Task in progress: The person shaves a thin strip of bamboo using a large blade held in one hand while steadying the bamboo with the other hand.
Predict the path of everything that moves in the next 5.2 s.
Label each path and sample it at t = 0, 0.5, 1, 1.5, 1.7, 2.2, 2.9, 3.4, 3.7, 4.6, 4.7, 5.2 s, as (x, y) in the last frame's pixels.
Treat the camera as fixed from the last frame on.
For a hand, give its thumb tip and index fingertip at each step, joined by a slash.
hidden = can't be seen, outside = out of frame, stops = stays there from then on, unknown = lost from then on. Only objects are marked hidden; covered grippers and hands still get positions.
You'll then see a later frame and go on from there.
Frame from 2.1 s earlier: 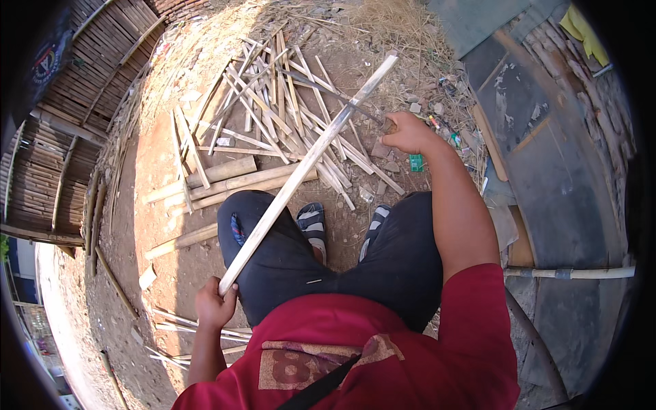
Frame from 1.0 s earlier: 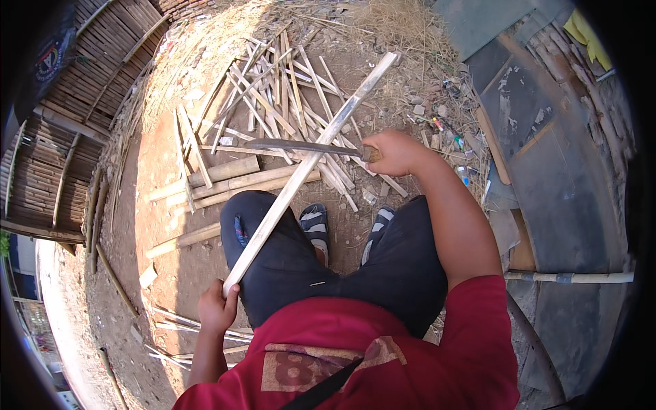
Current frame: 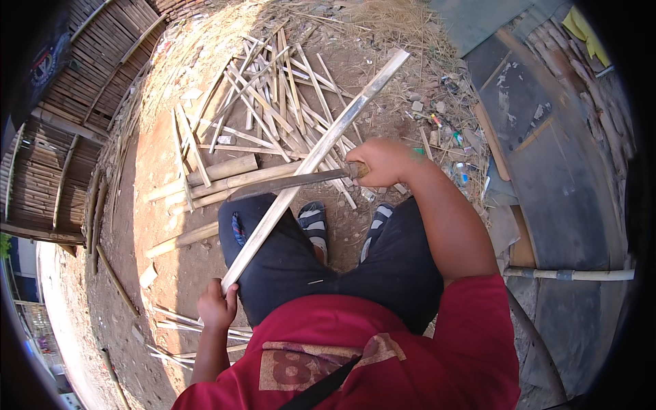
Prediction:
long bamboo strip: (310, 164) (307, 166) (306, 160) (305, 159) (303, 157) (294, 161) (301, 165) (305, 161) (294, 154) (299, 155) (295, 155) (281, 160)
machete with wooden handle: (304, 179) (309, 138) (344, 90) (349, 89) (302, 160) (293, 180) (317, 127) (317, 117) (322, 114) (324, 119) (316, 125) (292, 172)
left hand: (235, 284)/(223, 289) (234, 283)/(222, 292) (235, 281)/(224, 288) (235, 282)/(225, 288) (237, 283)/(225, 291) (236, 294)/(228, 300) (233, 291)/(229, 299) (236, 290)/(232, 296) (240, 292)/(233, 297) (243, 291)/(236, 293) (242, 294)/(236, 298) (237, 300)/(233, 302)
right hand: (368, 170)/(360, 153) (364, 166)/(359, 148) (376, 142)/(376, 121) (378, 135)/(379, 118) (366, 158)/(356, 138) (358, 176)/(355, 153) (366, 160)/(363, 137) (369, 153)/(367, 134) (370, 148)/(369, 128) (373, 153)/(375, 137) (366, 157)/(367, 138) (354, 175)/(348, 152)

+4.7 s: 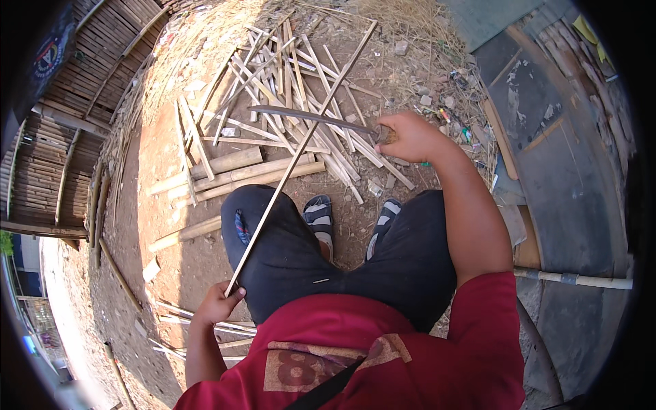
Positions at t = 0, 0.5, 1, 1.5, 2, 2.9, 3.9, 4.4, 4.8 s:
long bamboo strip: (300, 150) (286, 154) (307, 154) (313, 155) (311, 150) (301, 152) (309, 142) (314, 143) (318, 150)
machete with wooden handle: (323, 119) (298, 168) (323, 116) (335, 91) (312, 135) (312, 155) (305, 139) (321, 108) (311, 148)
left hand: (246, 293)/(240, 296) (241, 298)/(237, 300) (239, 291)/(237, 293) (234, 289)/(231, 289) (232, 288)/(230, 283) (245, 297)/(241, 295) (233, 288)/(236, 301) (236, 287)/(237, 299) (245, 290)/(237, 299)
right hand: (375, 153)/(375, 133) (362, 171)/(355, 148) (374, 146)/(374, 127) (378, 141)/(375, 116) (373, 153)/(369, 132) (372, 158)/(368, 139) (366, 150)/(366, 131) (381, 133)/(380, 111) (380, 146)/(377, 128)

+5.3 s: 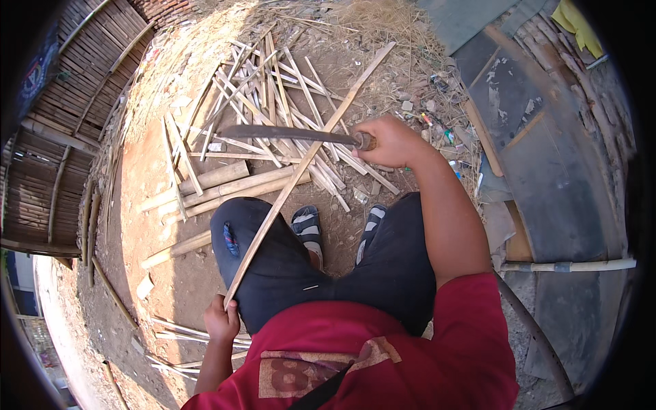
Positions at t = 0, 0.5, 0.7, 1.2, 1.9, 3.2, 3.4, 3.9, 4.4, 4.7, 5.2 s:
long bamboo strip: (303, 164) (299, 161) (294, 159) (286, 155) (284, 151) (285, 150) (285, 147) (269, 149) (278, 161) (278, 158) (274, 153)
machete with wooden handle: (301, 134) (310, 110) (307, 109) (315, 96) (348, 77) (316, 110) (315, 113) (282, 129) (269, 168) (282, 127) (281, 157)
left hand: (234, 299)/(226, 308) (228, 297)/(223, 310) (225, 297)/(222, 311) (219, 295)/(224, 312) (218, 292)/(225, 310) (220, 293)/(227, 309) (219, 292)/(225, 309) (218, 293)/(224, 314) (220, 298)/(224, 314) (218, 295)/(224, 313) (216, 292)/(221, 315)
right hand: (360, 152)/(360, 132) (358, 148)/(362, 132) (353, 151)/(358, 136) (365, 152)/(369, 123) (367, 134)/(372, 125) (369, 155)/(372, 143) (360, 159)/(360, 147) (347, 154)/(342, 134) (340, 153)/(336, 134) (348, 147)/(347, 134) (345, 151)/(347, 135)

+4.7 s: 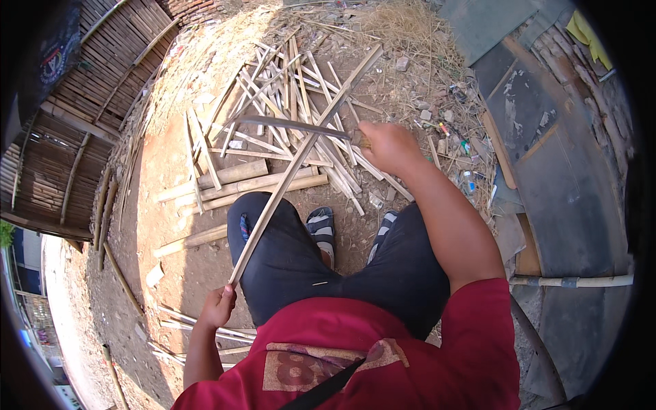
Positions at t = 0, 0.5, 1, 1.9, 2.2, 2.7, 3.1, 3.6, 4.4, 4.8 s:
long bamboo strip: (299, 157) (296, 152) (313, 151) (310, 124) (310, 134) (318, 123) (319, 112) (330, 117) (315, 136) (315, 136)
machete with wooden handle: (304, 127) (302, 156) (291, 174) (314, 99) (280, 198) (286, 176) (287, 178) (309, 107) (285, 169) (312, 114)
left hand: (230, 284)/(233, 303) (228, 281)/(230, 304) (247, 282)/(247, 295) (284, 259)/(266, 263) (285, 265)/(264, 266) (277, 256)/(256, 261) (252, 232)/(238, 237) (257, 240)/(243, 246) (269, 297)/(251, 291) (268, 304)/(252, 296)
right hand: (366, 150)/(367, 137) (364, 154)/(366, 139) (352, 167)/(351, 152) (366, 136)/(361, 123) (348, 173)/(346, 160) (355, 167)/(350, 148) (358, 165)/(357, 149) (367, 150)/(368, 137) (352, 168)/(348, 154) (362, 151)/(360, 138)

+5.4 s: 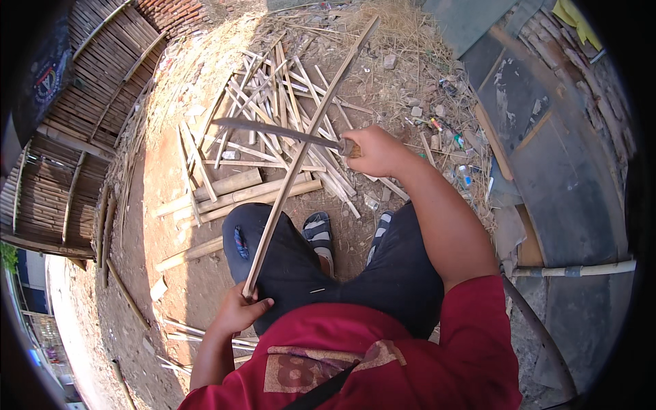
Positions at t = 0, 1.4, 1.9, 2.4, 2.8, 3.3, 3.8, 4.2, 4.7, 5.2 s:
long bamboo strip: (302, 152) (286, 165) (289, 178) (290, 175) (297, 179) (300, 183) (299, 174) (301, 177) (306, 173) (305, 171)
machete with wooden handle: (290, 133) (292, 177) (284, 202) (272, 195) (269, 219) (300, 133) (270, 204) (297, 156) (323, 101) (283, 170)
left hand: (270, 303)/(254, 301) (249, 281)/(248, 276) (242, 305)/(229, 307) (246, 301)/(240, 310) (251, 303)/(244, 312) (255, 301)/(246, 311) (254, 301)/(245, 309) stops
right hand: (353, 163)/(347, 143) (346, 187)/(346, 168) (337, 205)/(334, 188) (333, 200)/(327, 189) (332, 201)/(325, 188) (345, 173)/(340, 158) (335, 197)/(327, 183) (348, 179)/(343, 167) (361, 149)/(361, 135) (348, 168)/(343, 150)

